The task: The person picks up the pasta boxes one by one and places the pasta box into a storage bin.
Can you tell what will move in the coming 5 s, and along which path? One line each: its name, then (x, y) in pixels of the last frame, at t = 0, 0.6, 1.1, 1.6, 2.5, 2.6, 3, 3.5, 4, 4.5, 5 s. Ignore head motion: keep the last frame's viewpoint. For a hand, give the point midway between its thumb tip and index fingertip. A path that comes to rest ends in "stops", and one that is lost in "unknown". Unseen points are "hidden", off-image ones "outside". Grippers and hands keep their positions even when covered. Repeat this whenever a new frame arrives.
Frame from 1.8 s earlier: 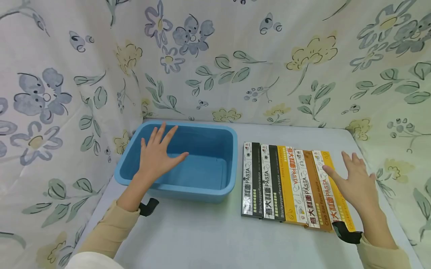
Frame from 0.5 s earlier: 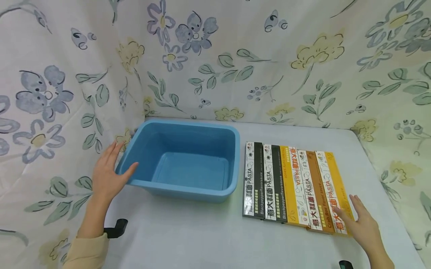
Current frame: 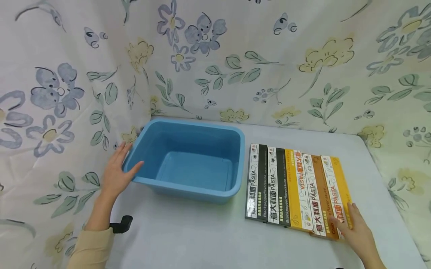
yellow and white pasta box: (338, 196) (338, 196) (338, 194) (340, 194) (345, 193) (346, 192) (349, 188) (336, 180) (320, 175) (306, 172) (299, 168)
right hand: (343, 209) (342, 213) (346, 214) (354, 219) (358, 220) (361, 220) (367, 217) (357, 206) (339, 197) (327, 193) (323, 191)

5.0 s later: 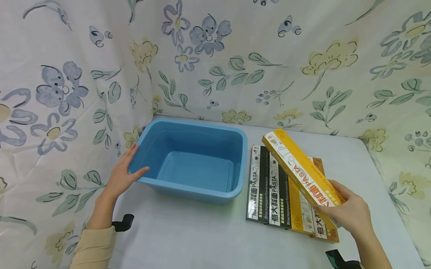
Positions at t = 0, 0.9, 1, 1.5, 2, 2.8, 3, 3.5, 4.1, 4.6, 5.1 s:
yellow and white pasta box: (302, 170) (277, 155) (273, 154) (258, 146) (240, 139) (227, 144) (222, 144) (212, 150) (205, 154) (201, 164) (195, 169)
right hand: (324, 193) (299, 177) (295, 176) (281, 164) (265, 156) (251, 156) (248, 156) (236, 158) (222, 157) (212, 164) (203, 170)

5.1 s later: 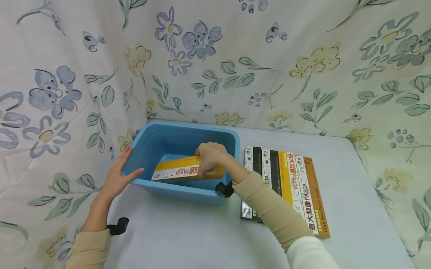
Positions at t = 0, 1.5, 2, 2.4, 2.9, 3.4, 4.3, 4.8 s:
yellow and white pasta box: (189, 169) (186, 181) stops
right hand: (197, 170) (188, 182) (188, 174) (199, 153) (233, 157) (276, 169) (322, 194) (324, 205)

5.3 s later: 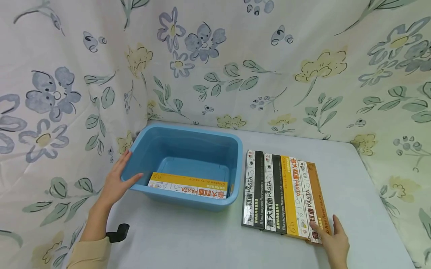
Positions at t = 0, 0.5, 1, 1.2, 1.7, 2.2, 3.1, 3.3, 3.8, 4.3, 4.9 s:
brown and white pasta box: (314, 200) (313, 200) (314, 199) (315, 199) (316, 198) (318, 197) (324, 187) (320, 186) (315, 183) (302, 177) (294, 174)
right hand: (326, 220) (323, 219) (322, 222) (321, 222) (323, 222) (326, 221) (338, 211) (335, 209) (330, 205) (319, 200) (313, 194)

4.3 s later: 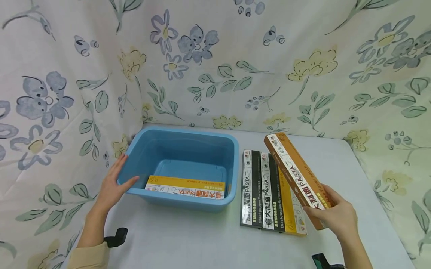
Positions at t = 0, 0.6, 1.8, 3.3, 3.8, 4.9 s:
brown and white pasta box: (298, 174) (290, 171) (257, 162) (205, 154) (195, 155) (191, 160)
right hand: (316, 196) (309, 191) (277, 180) (229, 164) (216, 159) (201, 158)

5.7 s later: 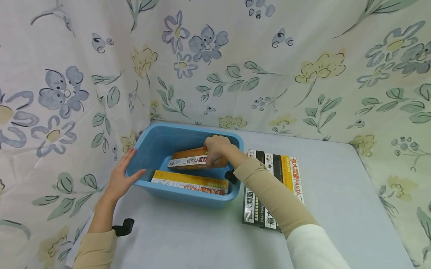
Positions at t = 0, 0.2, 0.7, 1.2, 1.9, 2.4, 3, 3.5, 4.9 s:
brown and white pasta box: (197, 158) (196, 159) (193, 165) (196, 167) stops
right hand: (206, 159) (203, 160) (199, 157) (201, 145) (230, 134) (252, 143) (276, 160) (287, 177) (299, 216)

